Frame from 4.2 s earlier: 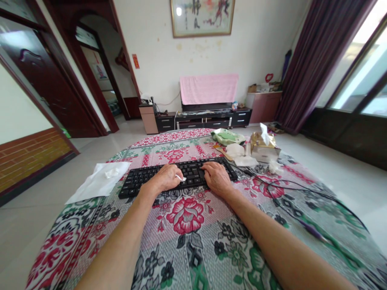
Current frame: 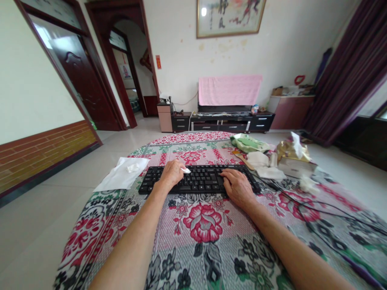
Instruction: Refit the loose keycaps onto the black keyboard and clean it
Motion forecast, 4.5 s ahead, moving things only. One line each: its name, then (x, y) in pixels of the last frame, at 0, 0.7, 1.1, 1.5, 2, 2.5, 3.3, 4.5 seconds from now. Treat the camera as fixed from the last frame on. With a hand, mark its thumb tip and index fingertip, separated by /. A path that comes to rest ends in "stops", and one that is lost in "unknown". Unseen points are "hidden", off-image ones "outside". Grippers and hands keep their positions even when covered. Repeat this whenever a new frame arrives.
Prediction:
small crumpled white wipe: (186, 170) (182, 171) (180, 172) (177, 173) (190, 185) (183, 179) (180, 184) (168, 182)
right hand: (226, 179)/(220, 176) (225, 179)/(220, 176) (226, 179)/(220, 176) (226, 179)/(220, 176) (227, 179)/(220, 176) (189, 180)/(183, 179) (184, 182)/(183, 184) (172, 180)/(168, 183)

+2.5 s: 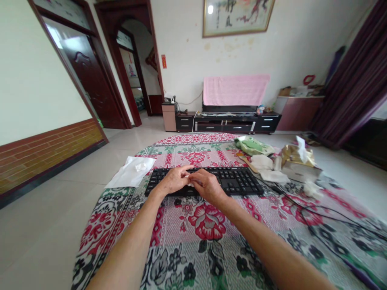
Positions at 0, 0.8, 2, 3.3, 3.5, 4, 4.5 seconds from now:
small crumpled white wipe: (189, 179) (186, 184) (174, 181) (164, 171) (169, 172) (167, 168) (171, 167)
left hand: (190, 181)/(193, 166) (182, 190)/(182, 165) (162, 184)/(169, 164) (160, 168)/(163, 164) (159, 170)/(164, 165) stops
right hand: (194, 181)/(188, 179) (190, 182)/(188, 184) (178, 180)/(174, 182) (168, 170)/(165, 171) (172, 171)/(170, 171) (170, 166)/(168, 167) (174, 166)/(172, 166)

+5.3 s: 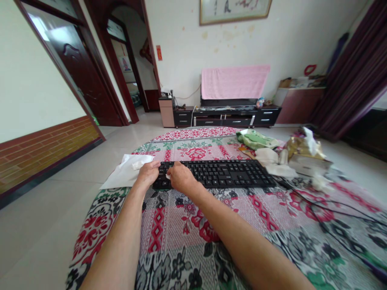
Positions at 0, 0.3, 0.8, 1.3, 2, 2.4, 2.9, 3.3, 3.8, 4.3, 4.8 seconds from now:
small crumpled white wipe: (168, 176) (165, 178) (164, 167) (159, 173) (172, 180) (194, 178) (193, 168) (225, 168) (222, 164) (246, 162) (239, 163)
left hand: (157, 170)/(161, 162) (157, 170)/(161, 162) (157, 168)/(158, 160) (156, 166)/(155, 159) (159, 167)/(160, 162) (160, 168)/(161, 163) (162, 167)/(162, 165) (166, 167)/(163, 167) stops
right hand: (172, 176)/(168, 176) (169, 176)/(164, 176) (167, 166)/(163, 166) (163, 173)/(160, 173) (176, 180)/(172, 179) (196, 174)/(193, 176) (196, 167)/(192, 168) (230, 167)/(223, 166) (229, 163)/(222, 162) (252, 163)/(244, 159) (246, 163)/(239, 161)

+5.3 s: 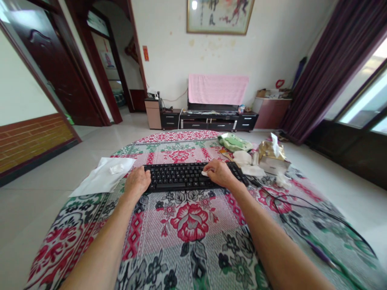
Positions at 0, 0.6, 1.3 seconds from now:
small crumpled white wipe: (205, 173) (185, 175) (182, 181)
right hand: (211, 171)/(205, 172) (190, 174)/(183, 176) (188, 179)/(181, 181)

